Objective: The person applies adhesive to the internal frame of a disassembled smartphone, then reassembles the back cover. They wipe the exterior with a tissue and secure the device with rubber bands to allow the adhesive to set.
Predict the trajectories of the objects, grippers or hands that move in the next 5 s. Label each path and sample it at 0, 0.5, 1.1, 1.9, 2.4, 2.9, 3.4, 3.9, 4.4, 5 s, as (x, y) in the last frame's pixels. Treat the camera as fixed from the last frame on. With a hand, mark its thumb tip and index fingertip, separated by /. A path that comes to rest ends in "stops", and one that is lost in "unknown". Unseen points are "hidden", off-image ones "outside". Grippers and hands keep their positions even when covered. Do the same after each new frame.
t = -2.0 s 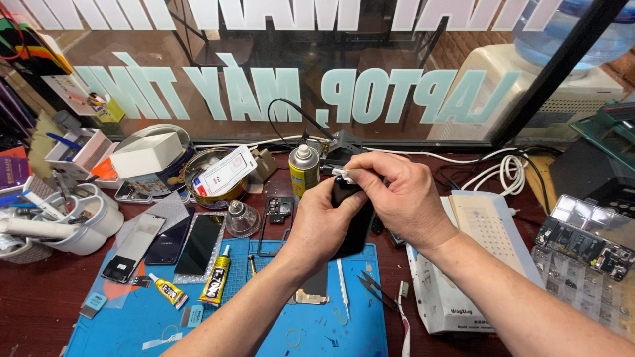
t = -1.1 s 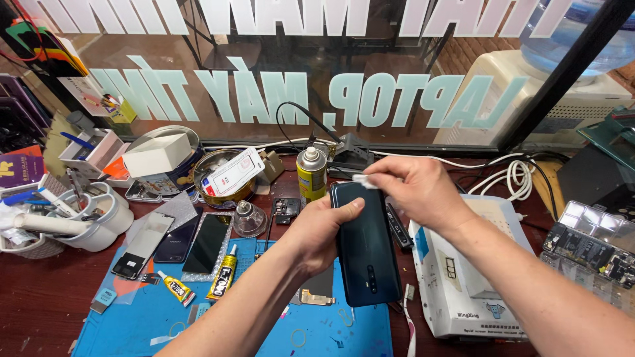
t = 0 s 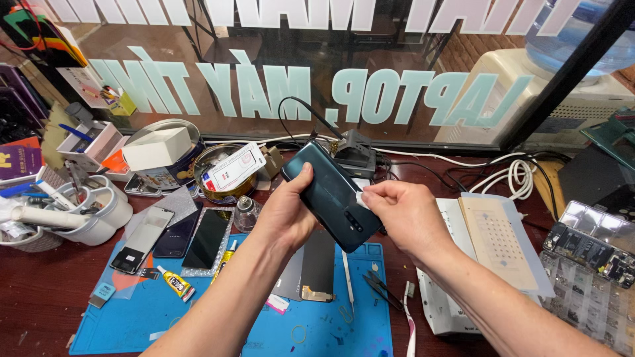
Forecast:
dark teal smartphone: (332, 196) (300, 180) (310, 185) (347, 206) (350, 226) (349, 214) (317, 241) (285, 223) (288, 221) (302, 229)
crumpled white tissue: (362, 198) (358, 221) (361, 212) (405, 176) (351, 194) (390, 182) (343, 185) hidden hidden (313, 181)
left hand: (308, 163)/(319, 160) (268, 157)/(286, 152) (275, 164)/(293, 159) (338, 225)/(342, 209) (348, 232)/(350, 216) (343, 223)/(351, 213) (313, 206)/(322, 206) (281, 188)/(289, 190) (290, 193)/(298, 191) (310, 199)/(315, 195)
right hand: (364, 192)/(361, 193) (368, 212)/(364, 216) (365, 218)/(351, 213) (409, 172)/(397, 168) (368, 212)/(358, 201) (389, 176)/(380, 174) (345, 172)/(345, 172) (305, 149)/(300, 145) (310, 151)/(305, 147) (314, 172)/(311, 169)

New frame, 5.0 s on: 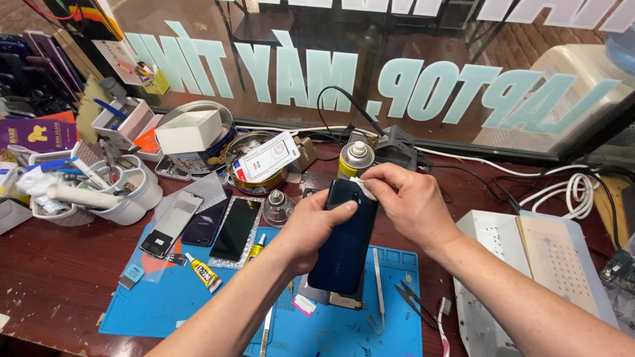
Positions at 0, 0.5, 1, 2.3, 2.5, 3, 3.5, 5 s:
dark teal smartphone: (343, 236) (401, 264) (420, 257) (407, 243) (444, 225) (433, 255) (413, 242) (411, 224)
crumpled white tissue: (363, 186) (403, 200) (483, 187) (452, 203) (447, 198) (432, 184) (451, 183) (439, 195)
left hand: (355, 205)/(360, 201) (417, 227)/(419, 226) (430, 216)/(434, 220) (436, 219)/(435, 210) (454, 194)/(458, 190) (457, 215)/(460, 214) (430, 208)/(436, 205) (403, 181)/(416, 189)
right hand: (365, 178)/(361, 172) (416, 195)/(410, 190) (500, 188)/(489, 179) (457, 205)/(448, 204) (465, 207)/(458, 206) (449, 182)/(444, 175) (462, 193)/(458, 192) (443, 190)/(438, 198)

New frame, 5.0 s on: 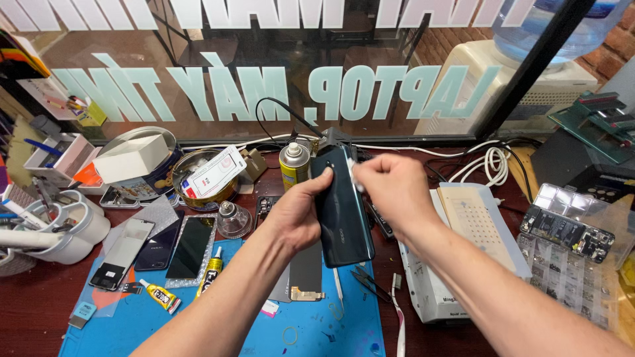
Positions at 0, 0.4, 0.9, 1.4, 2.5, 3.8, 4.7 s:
dark teal smartphone: (341, 205) (335, 197) (368, 211) (376, 198) (369, 211) (361, 206) (372, 203)
crumpled white tissue: (354, 174) (370, 228) (380, 196) (403, 200) (361, 188) (375, 164) (371, 171)
left hand: (328, 168)/(342, 174) (321, 165)/(341, 173) (354, 176)/(369, 186) (356, 174)/(376, 179) (311, 159)/(396, 183) (305, 149)/(388, 176) (311, 146)/(394, 175)
right hand: (356, 169)/(355, 177) (375, 219)/(370, 225) (381, 192)/(384, 197) (407, 204)/(403, 207) (366, 201)/(366, 196) (375, 175)/(376, 172) (368, 183)/(370, 181)

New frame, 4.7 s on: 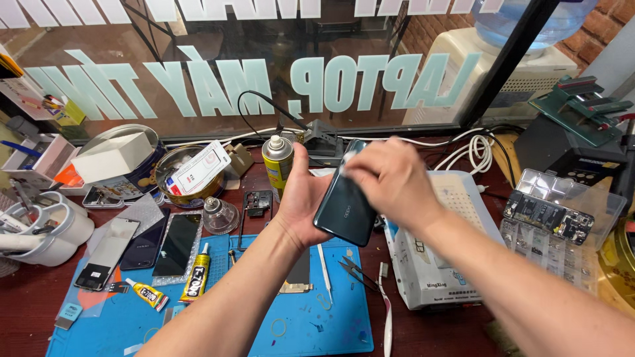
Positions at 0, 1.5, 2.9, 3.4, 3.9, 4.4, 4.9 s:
dark teal smartphone: (352, 193) (349, 181) (339, 197) (347, 187) (335, 203) (266, 239) (273, 242)
crumpled white tissue: (348, 162) (324, 200) (396, 164) (328, 201) (363, 168) (363, 227) (358, 233)
left hand: (289, 140)/(372, 164) (328, 146)/(358, 155) (284, 150)/(363, 162) (288, 141)/(370, 165) (284, 150)/(362, 170) (248, 206)/(287, 214) (264, 218)/(276, 220)
right hand: (346, 174)/(348, 171) (339, 210)/(338, 208) (406, 163)/(396, 160) (325, 199)/(325, 195) (367, 171)/(367, 169) (364, 221)/(366, 222) (293, 224)/(293, 228)

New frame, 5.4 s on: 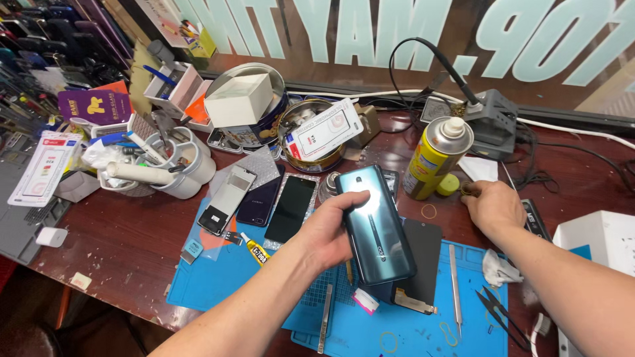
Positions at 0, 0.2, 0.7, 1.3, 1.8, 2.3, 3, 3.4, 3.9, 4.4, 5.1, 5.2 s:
dark teal smartphone: (375, 225) (374, 221) (429, 244) (550, 269) (609, 279) (501, 188) (550, 230) (551, 245) (462, 282) (390, 227) (398, 232) (415, 235)
yellow rubber band: (464, 190) (463, 193) (500, 199) (592, 168) outside (581, 211) (560, 214) (557, 244) (454, 282) (378, 232) (388, 233) (404, 237)
yellow rubber band: (478, 211) (478, 211) (478, 211) (478, 211) (478, 211) (478, 211) (478, 211) (478, 211) (478, 211) (478, 211) (475, 205) (484, 197)
left hand: (365, 195)/(379, 198) (365, 187)/(381, 195) (421, 198)/(441, 212) (588, 218)/(587, 207) outside (469, 130)/(483, 129) (487, 196)/(493, 185) (485, 248)/(483, 227) (490, 247)/(493, 246) (373, 188)/(382, 191) (402, 191)/(405, 189) (418, 194)/(420, 193)
right hand: (462, 198)/(465, 189) (461, 198)/(466, 197) (507, 200)/(501, 202) (618, 175)/(600, 174) outside outside outside outside (528, 237)/(518, 220) (486, 217)/(485, 210) (486, 204)/(489, 206) (491, 194)/(494, 191)

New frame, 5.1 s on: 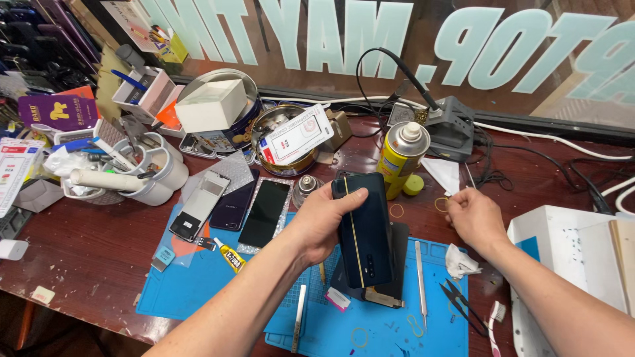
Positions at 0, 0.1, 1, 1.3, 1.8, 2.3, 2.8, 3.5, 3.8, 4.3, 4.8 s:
dark teal smartphone: (363, 230) (378, 233) (533, 232) (468, 191) (454, 240) (395, 294) (329, 227) (329, 219) (337, 223) (384, 229) (486, 281)
yellow rubber band: (353, 232) (367, 235) (506, 247) (449, 207) (447, 258) (404, 305) (342, 231) (342, 222) (348, 225) (397, 230) (504, 284)
yellow rubber band: (442, 204) (447, 197) (594, 196) (542, 207) (458, 229) (383, 282) (319, 222) (318, 216) (325, 219) (371, 226) (461, 277)
yellow rubber band: hidden hidden hidden hidden hidden (435, 182) hidden hidden hidden (449, 189) (526, 224)
left hand: (365, 191)/(370, 189) (379, 194)/(383, 193) (500, 152)/(517, 156) (421, 131)/(434, 131) (395, 193)/(413, 189) (408, 275)/(427, 289) (327, 223)/(349, 220) (325, 213)/(350, 215) (334, 208)/(352, 212) (383, 211)/(398, 213) (490, 238)/(523, 254)
right hand: (450, 203)/(454, 205) (453, 193)/(456, 190) outside outside (548, 268)/(530, 233) (441, 242)/(421, 227) (398, 209)/(405, 205) (417, 166)/(417, 160) (419, 174)/(420, 169) (450, 188)/(450, 182) (546, 235)/(532, 217)

